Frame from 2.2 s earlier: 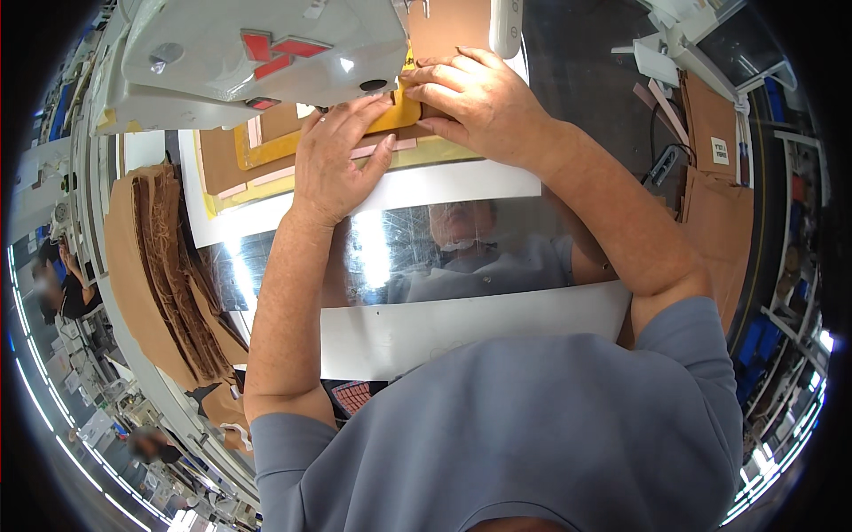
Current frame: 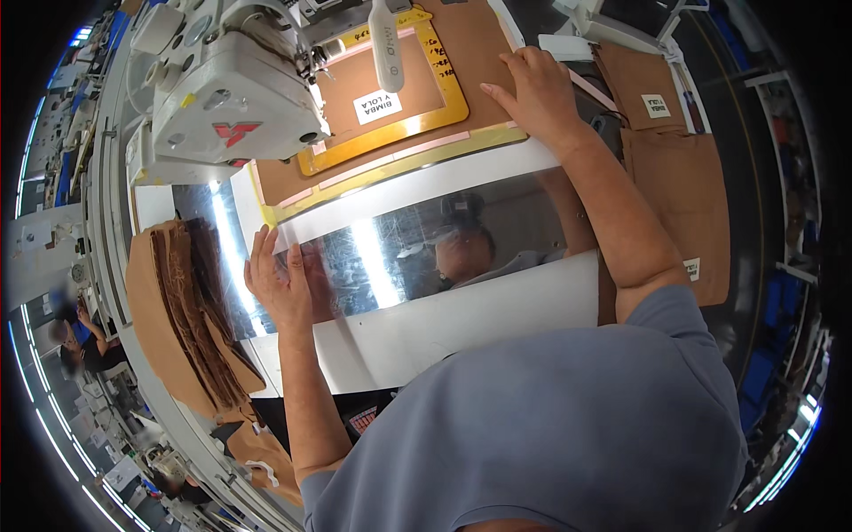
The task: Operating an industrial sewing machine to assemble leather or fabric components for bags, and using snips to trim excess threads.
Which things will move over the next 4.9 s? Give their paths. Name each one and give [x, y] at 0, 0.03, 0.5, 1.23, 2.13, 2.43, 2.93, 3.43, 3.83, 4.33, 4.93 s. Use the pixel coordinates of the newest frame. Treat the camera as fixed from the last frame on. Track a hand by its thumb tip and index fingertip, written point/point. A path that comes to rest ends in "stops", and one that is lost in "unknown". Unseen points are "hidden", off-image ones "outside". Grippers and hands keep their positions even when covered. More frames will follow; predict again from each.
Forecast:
brown fabric panel with sewn labeled pocket: [386, 90] [386, 90] [393, 98] [422, 139] [676, 214] stops
white reinforcement strip: hidden hidden hidden hidden hidden hidden [545, 48] [467, 135] [423, 183] [460, 161] [427, 185]
left hand: [295, 246]/[275, 229] [295, 242]/[274, 224] [310, 190]/[284, 180] [297, 213]/[287, 222] [466, 291]/[460, 285] [388, 251]/[384, 252] [360, 239]/[355, 243] [460, 175]/[432, 136] [394, 181]/[390, 172] [425, 201]/[417, 200] [384, 214]/[378, 223]
right hand: [483, 85]/[499, 57] [487, 85]/[506, 57] [483, 90]/[500, 83] [521, 128]/[533, 117] [741, 223]/[750, 220] [601, 78]/[604, 72] [561, 46]/[561, 43] [488, 137]/[489, 129] [432, 188]/[428, 160] [503, 137]/[496, 123] [434, 182]/[425, 151]

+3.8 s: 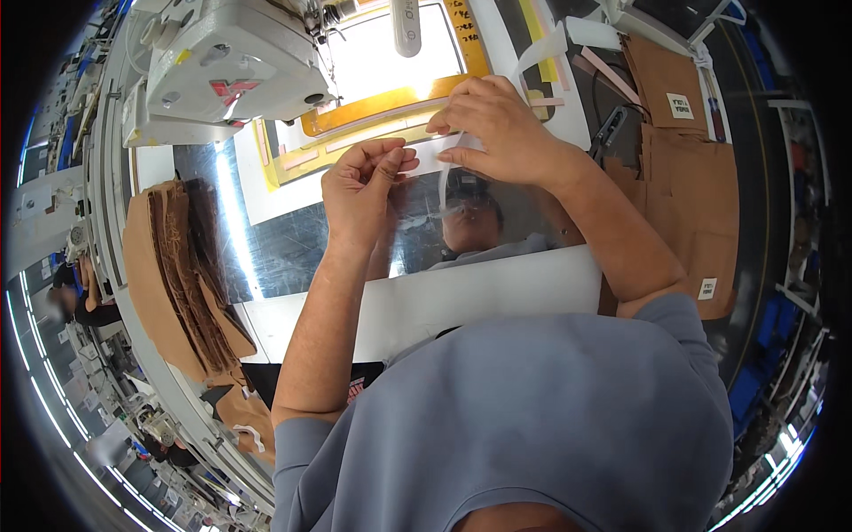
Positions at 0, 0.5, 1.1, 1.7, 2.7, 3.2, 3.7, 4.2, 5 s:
white reinforcement strip: [433, 154] [474, 135] [436, 157] [383, 132] [403, 140] [399, 135] [395, 138] [398, 128] [392, 136]
left hand: [402, 150]/[398, 140] [433, 173]/[424, 171] [389, 183]/[382, 192] [353, 163]/[334, 159] [412, 178]/[365, 122] [401, 189]/[368, 127] [398, 184]/[360, 124] [402, 183]/[360, 125] [366, 174]/[358, 121]
right hand: [441, 160]/[440, 131] [520, 116]/[514, 101] [444, 154]/[437, 121] [450, 118]/[459, 110] [427, 236]/[405, 207] [413, 212]/[399, 168] [427, 192]/[414, 161] [434, 140]/[445, 139] [395, 216]/[378, 197]

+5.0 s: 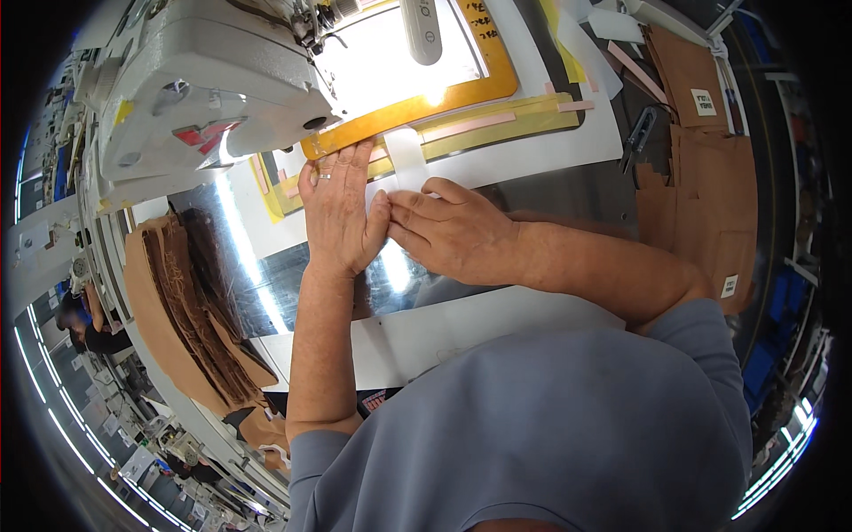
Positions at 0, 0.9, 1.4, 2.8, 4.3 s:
white reinforcement strip: [403, 149] [393, 133] [406, 127] [281, 149] [281, 149]
left hand: [379, 195]/[364, 134] [370, 186]/[364, 135] [373, 186]/[362, 135] [359, 176]/[329, 160] [172, 340]/[178, 339]
right hand: [416, 240]/[396, 220] [440, 168]/[448, 114] [444, 174]/[458, 112] [519, 164]/[526, 104] [491, 244]/[472, 221]

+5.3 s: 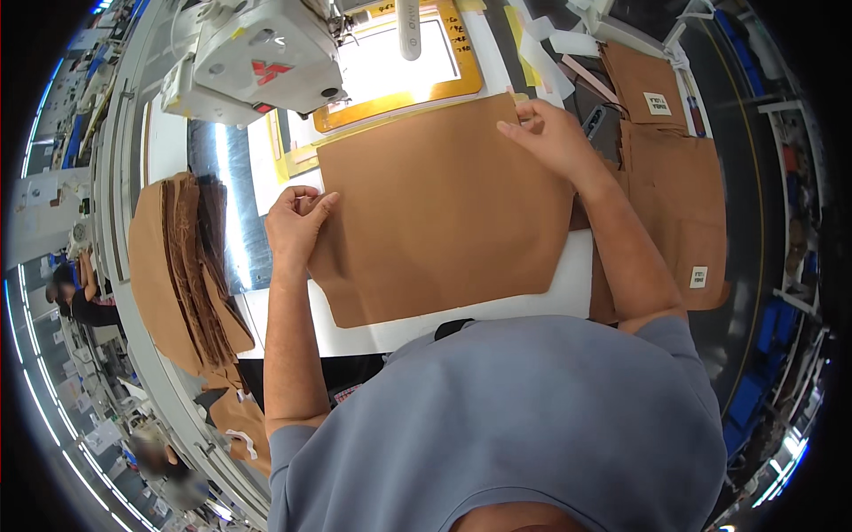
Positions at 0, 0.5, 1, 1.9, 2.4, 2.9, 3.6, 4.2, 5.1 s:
plain brown fabric panel: [439, 213] [433, 203] [412, 140] [421, 86] [411, 79] [396, 78] [398, 81] [402, 72] [397, 79]
left hand: [336, 198]/[307, 191] [319, 167]/[313, 177] [281, 108]/[272, 109] [292, 158]/[276, 142] [319, 182]/[289, 155] [329, 176]/[299, 147] [332, 174]/[301, 144] [320, 177]/[301, 147] [320, 177]/[299, 150]
right hand: [503, 129]/[518, 123] [493, 100]/[509, 106] [468, 25]/[478, 30] [511, 32]/[524, 14] [541, 40]/[541, 21] [530, 124]/[531, 83] [535, 119]/[537, 82] [519, 128]/[519, 103] [529, 125]/[526, 95]

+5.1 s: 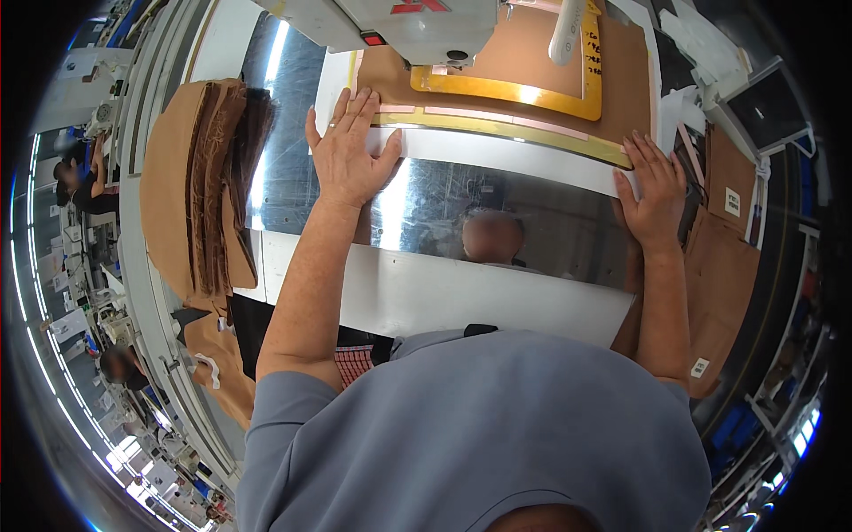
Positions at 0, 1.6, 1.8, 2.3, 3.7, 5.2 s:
plain brown fabric panel: [506, 64] [537, 68] [540, 73] [525, 62] [533, 109] [533, 109]
brown pocket piece with white label: [729, 180] [729, 180] [729, 180] [729, 180] [729, 177] [553, 145]
left hand: [388, 133]/[375, 96] [381, 121]/[379, 96] [374, 119]/[373, 98] [380, 120]/[377, 104] [368, 111]/[363, 101] [486, 168]/[478, 157]
right hand: [619, 170]/[627, 140] [620, 166]/[633, 146] [625, 167]/[630, 151] [632, 167]/[634, 150] [696, 191]/[710, 193] [533, 82]/[542, 87]

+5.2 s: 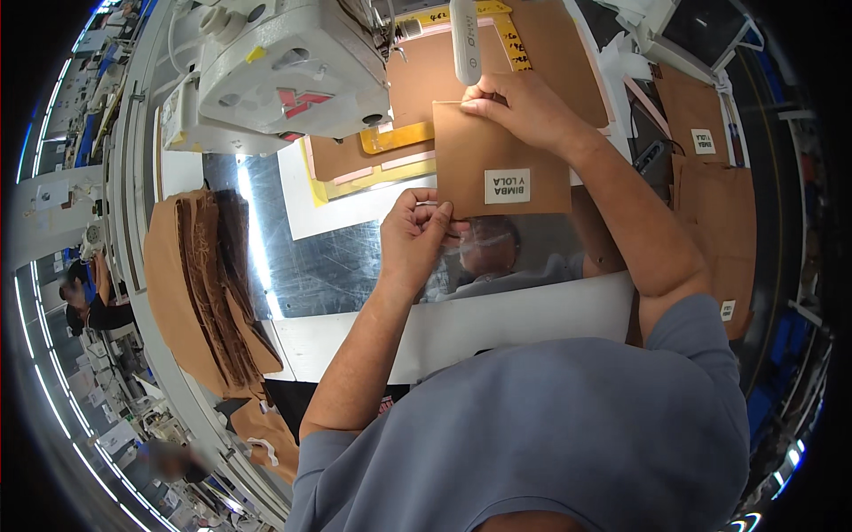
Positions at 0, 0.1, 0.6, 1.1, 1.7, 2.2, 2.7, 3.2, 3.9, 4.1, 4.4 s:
brown pocket piece with white label: [502, 160] [491, 141] [451, 79] [442, 83] [436, 86] [431, 89] [417, 96] stops
left hand: [450, 203]/[441, 193] [442, 188]/[430, 183] [405, 152]/[397, 148] [400, 153]/[392, 132] [390, 159]/[388, 132] [391, 160]/[387, 133] [327, 134]/[316, 114] [344, 62]/[342, 53] [357, 60]/[352, 58] [350, 62]/[346, 58] [344, 77]/[339, 70]
right hand: [464, 103]/[475, 102] [456, 92]/[470, 86] [401, 39]/[407, 39] [395, 20]/[399, 23] [385, 45]/[386, 40] [366, 41]/[367, 32] [373, 43]/[375, 31] [375, 52]/[380, 36] [379, 64]/[381, 51] stops

